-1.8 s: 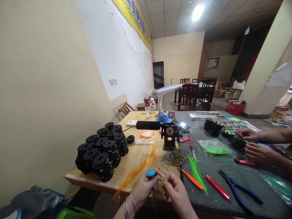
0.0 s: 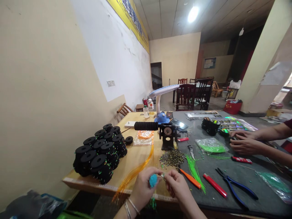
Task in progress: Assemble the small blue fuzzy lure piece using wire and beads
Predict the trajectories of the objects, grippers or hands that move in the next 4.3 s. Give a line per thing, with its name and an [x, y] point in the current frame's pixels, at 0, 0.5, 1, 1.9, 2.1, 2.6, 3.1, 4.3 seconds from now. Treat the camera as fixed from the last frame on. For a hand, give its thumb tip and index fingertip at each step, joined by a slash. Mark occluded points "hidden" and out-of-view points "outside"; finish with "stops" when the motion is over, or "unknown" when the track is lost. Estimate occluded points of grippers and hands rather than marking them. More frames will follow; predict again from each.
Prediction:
blue fuzzy lure piece: [153, 180] [147, 173] [147, 173] [148, 177] [152, 180] [157, 185] [159, 186] [150, 177]
orange-handled needle tool: [190, 178] [190, 178] [190, 178] [190, 178] [190, 178] [190, 178] [190, 178] [185, 175]
left hand: [161, 178]/[163, 174] [162, 175]/[159, 170] [160, 176]/[158, 171] [159, 176]/[157, 181] [162, 178]/[162, 181] [163, 182]/[166, 183] [158, 187]/[163, 184] [160, 176]/[158, 180]
right hand: [163, 172]/[167, 179] [161, 174]/[160, 172] [159, 175]/[162, 180] [169, 176]/[170, 183] [164, 178]/[166, 186] [162, 178]/[165, 186] [162, 177]/[162, 185] [188, 175]/[187, 177]

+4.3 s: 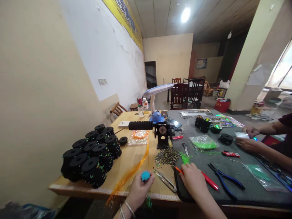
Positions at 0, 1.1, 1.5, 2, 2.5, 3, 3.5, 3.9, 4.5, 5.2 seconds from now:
blue fuzzy lure piece: [146, 176] [148, 176] [149, 179] [150, 181] [148, 178] [150, 179] [151, 177] [152, 180] [152, 181] [153, 178]
orange-handled needle tool: [180, 172] [168, 186] [167, 182] [165, 181] [163, 186] [167, 181] [165, 185] stops
left hand: [156, 175]/[154, 180] [158, 175]/[156, 179] [160, 177]/[157, 181] [159, 178]/[158, 183] [158, 177]/[156, 181] [160, 178]/[158, 182] [161, 176]/[158, 181] [160, 179]/[158, 184] [160, 180]/[159, 184] [162, 179]/[159, 183]
right hand: [183, 172]/[183, 174] [163, 187]/[159, 183] [164, 183]/[159, 178] [164, 182]/[159, 178] [162, 186]/[158, 185] [164, 180]/[161, 178] [164, 186]/[160, 185] [164, 187]/[161, 187] stops

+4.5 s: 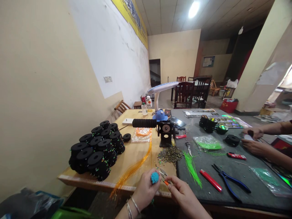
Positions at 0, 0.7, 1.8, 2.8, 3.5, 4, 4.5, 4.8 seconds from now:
blue fuzzy lure piece: [155, 178] [155, 174] [162, 186] [157, 178] [160, 186] [162, 194] [164, 204] [162, 199]
orange-handled needle tool: [167, 184] [168, 183] [168, 182] [171, 184] [177, 190] [178, 206] [179, 207] [178, 204]
left hand: [162, 176]/[161, 181] [164, 175]/[161, 179] [164, 182]/[165, 181] [166, 177]/[164, 183] [170, 187]/[169, 187] unknown
right hand: [167, 184]/[164, 184] [167, 184]/[164, 182] [170, 184]/[166, 183] [170, 185]/[171, 193] [176, 191]/[175, 197] [176, 209]/[173, 202] [181, 211]/[177, 211] [179, 204]/[178, 212]

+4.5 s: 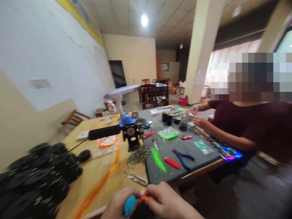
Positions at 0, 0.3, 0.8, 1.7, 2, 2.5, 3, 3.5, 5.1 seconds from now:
blue fuzzy lure piece: [130, 205] [129, 202] [127, 194] [122, 189] [122, 188] [123, 185] [124, 186] [127, 185] [141, 186]
orange-handled needle tool: [145, 198] [143, 196] [145, 189] [156, 167] stops
blue-handled pliers: [182, 157] [182, 157] [182, 157] [180, 155] [183, 154] [151, 186] [150, 189] [151, 189] [160, 188]
left hand: [139, 201]/[141, 201] [138, 197]/[139, 197] [138, 188]/[138, 195] [134, 182]/[135, 189] [136, 180]/[135, 187] [136, 178]/[136, 185] [137, 179]/[137, 184] [139, 179]/[139, 181] [151, 181]/[151, 182]
right hand: [147, 201]/[144, 203] [144, 196]/[144, 204] [144, 190]/[145, 198] [179, 158]/[181, 152] [182, 159]/[181, 153] [153, 197]/[148, 188] [151, 200]/[148, 195] [151, 199]/[150, 196] [159, 201]/[158, 198]

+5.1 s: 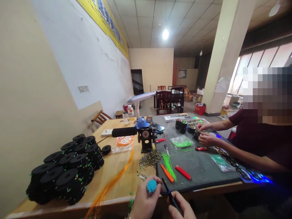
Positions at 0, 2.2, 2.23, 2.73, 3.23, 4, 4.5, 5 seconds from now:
blue fuzzy lure piece: [152, 186] [150, 189] [150, 189] [150, 188] [149, 189] [149, 187] [146, 188] [137, 192]
blue-handled pliers: [170, 195] hidden hidden hidden hidden [166, 200] [182, 180] [192, 167]
left hand: [162, 184]/[161, 186] [159, 189]/[158, 192] [159, 190]/[159, 192] [160, 189]/[159, 191] [161, 187]/[157, 194] [159, 187]/[157, 190] [158, 185]/[155, 191] [151, 187]/[150, 193]

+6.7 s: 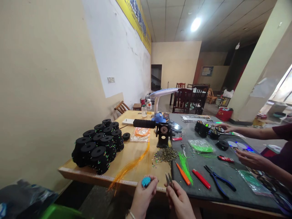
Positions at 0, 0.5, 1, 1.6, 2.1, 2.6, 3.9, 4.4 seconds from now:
blue fuzzy lure piece: [146, 181] [150, 184] [152, 186] [150, 187] [148, 187] [152, 186] [157, 192] [157, 193]
metal thread snips: [170, 181] [167, 186] [166, 187] [171, 181] [172, 178] stops
long red lighter: [201, 179] [201, 179] [201, 179] [201, 179] [201, 179] [189, 179] [175, 194] [174, 194]
left hand: [159, 178]/[156, 182] [162, 181]/[160, 185] [165, 184]/[162, 186] [162, 183]/[160, 188] [161, 183]/[159, 187] [163, 182]/[162, 185] [166, 186]/[168, 188] [165, 187]/[166, 189]
right hand: [166, 185]/[164, 187] [165, 190]/[163, 192] [165, 189]/[164, 199] [169, 184]/[169, 186] [184, 176]/[179, 174] [184, 177]/[183, 184] [173, 177]/[170, 201] [173, 176]/[170, 201]

